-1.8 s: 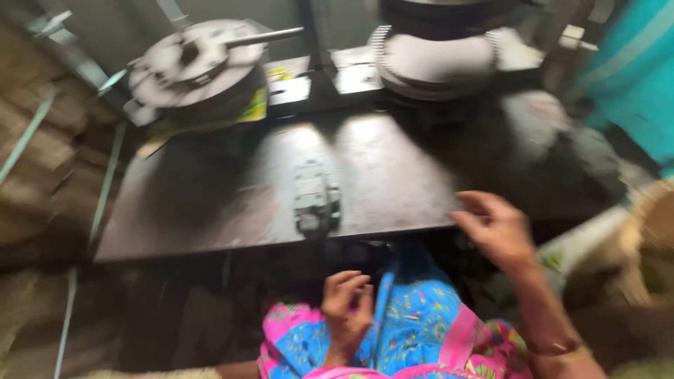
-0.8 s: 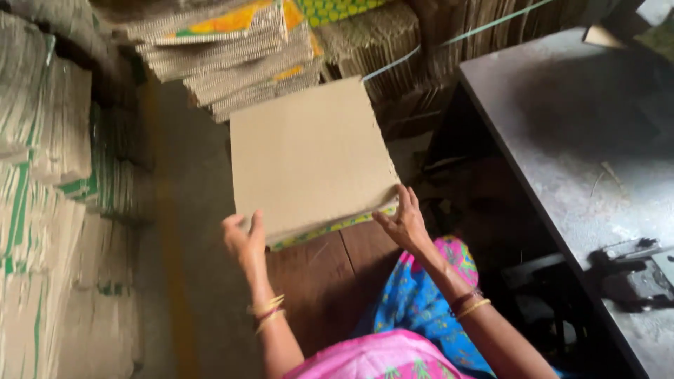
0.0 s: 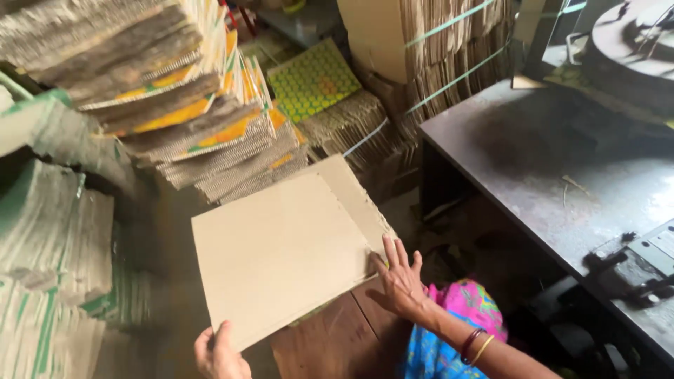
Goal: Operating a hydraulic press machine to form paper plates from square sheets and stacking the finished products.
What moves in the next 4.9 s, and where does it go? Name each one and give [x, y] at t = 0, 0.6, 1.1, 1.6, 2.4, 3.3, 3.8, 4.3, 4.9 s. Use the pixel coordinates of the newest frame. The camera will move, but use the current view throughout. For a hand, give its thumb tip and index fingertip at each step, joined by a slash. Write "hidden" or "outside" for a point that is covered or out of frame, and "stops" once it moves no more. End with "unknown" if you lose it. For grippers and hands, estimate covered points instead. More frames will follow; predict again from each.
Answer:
green and yellow leaf-print sheet: [286, 258] [414, 152] [372, 240] [622, 242] outside outside outside outside outside
green and yellow leaf-print sheet: [286, 258] [413, 153] [359, 250] [327, 206] hidden hidden hidden hidden hidden
left hand: [232, 321]/[219, 323] [370, 258]/[331, 240] [331, 298]/[327, 291] [323, 236]/[331, 234] outside outside outside outside outside
right hand: [367, 294]/[373, 254] [444, 223]/[440, 221] [465, 220]/[477, 213] outside outside outside outside unknown

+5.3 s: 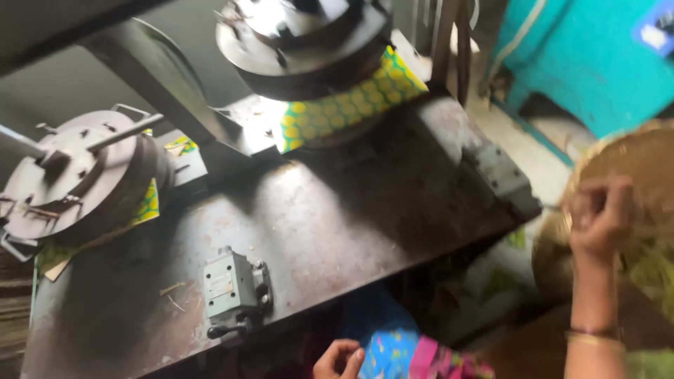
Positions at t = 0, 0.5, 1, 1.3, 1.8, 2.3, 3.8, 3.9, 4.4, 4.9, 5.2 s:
left hand: [361, 347]/[357, 345] [364, 348]/[359, 345] [354, 356]/[349, 353] [352, 354]/[348, 352] [356, 358]/[351, 355] [355, 360]/[350, 357] outside outside [188, 373]/[188, 368] [84, 305]/[91, 302] [107, 259]/[119, 257]
right hand: [601, 185]/[585, 196] [622, 192]/[584, 204] [607, 186]/[589, 198] [602, 192]/[588, 203] [609, 188]/[584, 203] [621, 188]/[586, 205] [315, 280]/[317, 245] [231, 327]/[233, 281] [186, 269]/[183, 248] [179, 273]/[179, 268] [177, 273]/[178, 266]

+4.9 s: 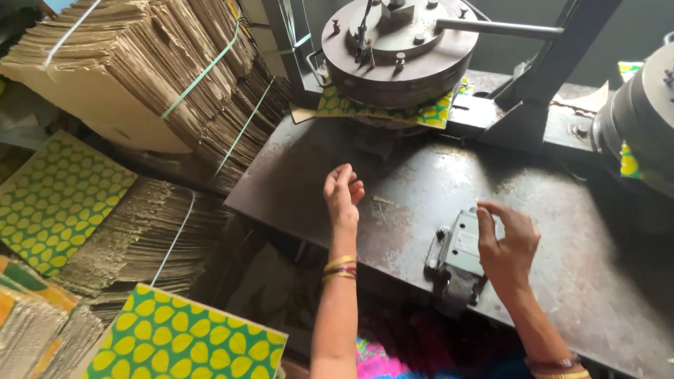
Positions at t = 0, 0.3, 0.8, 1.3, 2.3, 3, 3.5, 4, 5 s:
green and yellow leaf-print sheet: [190, 339] [190, 339] [190, 339] [190, 339] [190, 339] [190, 339] [190, 339] [190, 339] [261, 264]
round leaf-print paper plate: [384, 108] [384, 108] [384, 108] [384, 108] [365, 240] hidden hidden hidden hidden
leaf-print paper offcut: [416, 116] [416, 116] [393, 125] [267, 198] hidden hidden hidden hidden hidden
left hand: [348, 167]/[347, 168] [380, 144]/[381, 147] [404, 136]/[410, 134] [315, 209]/[278, 197] [350, 361]/[360, 354] outside outside outside/[352, 367] outside
right hand: [480, 211]/[481, 206] [480, 209]/[481, 204] [475, 212]/[479, 206] [471, 212]/[475, 206] [504, 275]/[504, 252] unknown

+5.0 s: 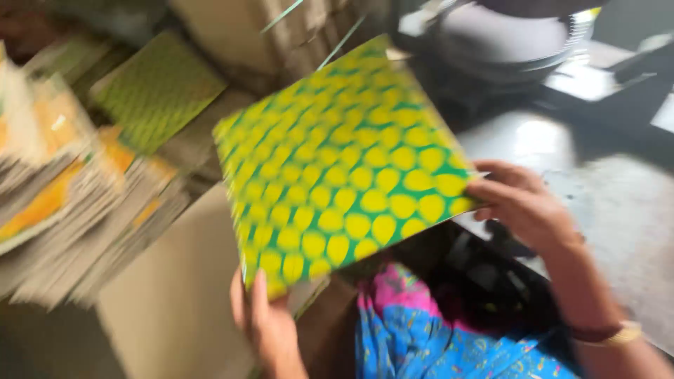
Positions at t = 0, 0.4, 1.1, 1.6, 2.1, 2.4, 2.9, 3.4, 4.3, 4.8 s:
green and yellow leaf-print sheet: [342, 168] [483, 65] [488, 45] [487, 47] [495, 45] [495, 45] [495, 45] [495, 45] [495, 45] [478, 54]
black-handled valve lever: [553, 227] [553, 227] [553, 227] [553, 227] [553, 227] [553, 227] [561, 238] [571, 237] [557, 249] [543, 254]
left hand: [258, 277]/[247, 262] [393, 75]/[385, 67] [426, 32]/[413, 30] [425, 31]/[414, 30] [412, 35]/[396, 39] [517, 155]/[498, 146] [623, 220]/[625, 232] [630, 196]/[637, 192] [600, 275]/[585, 276] [593, 269]/[576, 271]
right hand: [475, 183]/[462, 171] [560, 121]/[559, 115] [558, 72]/[558, 67] [557, 71]/[557, 68] [579, 68]/[589, 62] [571, 219]/[591, 191] outside outside/[658, 275] outside [552, 78]/[551, 77]

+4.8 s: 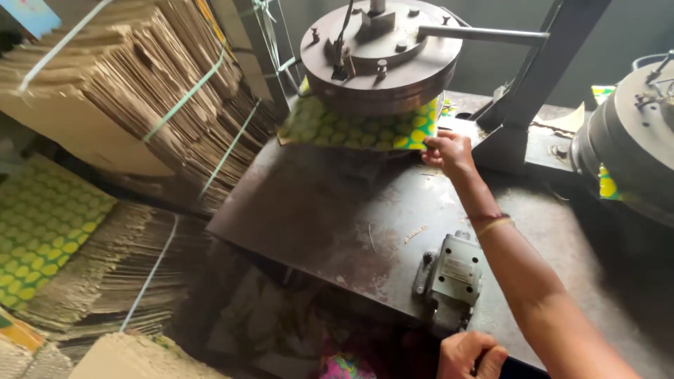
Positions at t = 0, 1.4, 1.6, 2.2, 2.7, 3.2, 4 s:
black-handled valve lever: [461, 335] [465, 330] [465, 332] [461, 345] [457, 348] [468, 352] [492, 349]
left hand: [506, 349]/[495, 351] [502, 340]/[496, 348] [501, 337]/[496, 346] [491, 355]/[489, 356] [489, 366]/[494, 357] [491, 364]/[497, 358] [479, 354]/[460, 329]
right hand: [427, 139]/[427, 136] [608, 296]/[585, 284] [645, 339]/[621, 330] [658, 341]/[635, 327] [643, 352]/[630, 339] outside outside

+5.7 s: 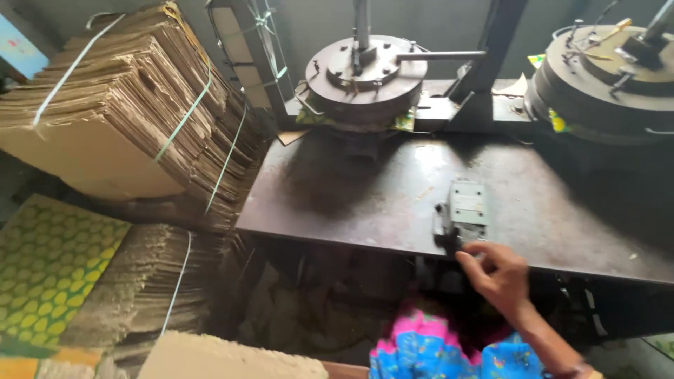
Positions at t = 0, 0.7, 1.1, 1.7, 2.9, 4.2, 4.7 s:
green and yellow leaf-print sheet: [557, 122] [557, 122] [557, 122] [557, 122] [557, 122] [557, 122] [638, 100]
black-handled valve lever: [455, 242] [486, 232] stops
right hand: [460, 256]/[466, 249] [516, 263]/[522, 248] [562, 357]/[566, 345] outside outside outside outside

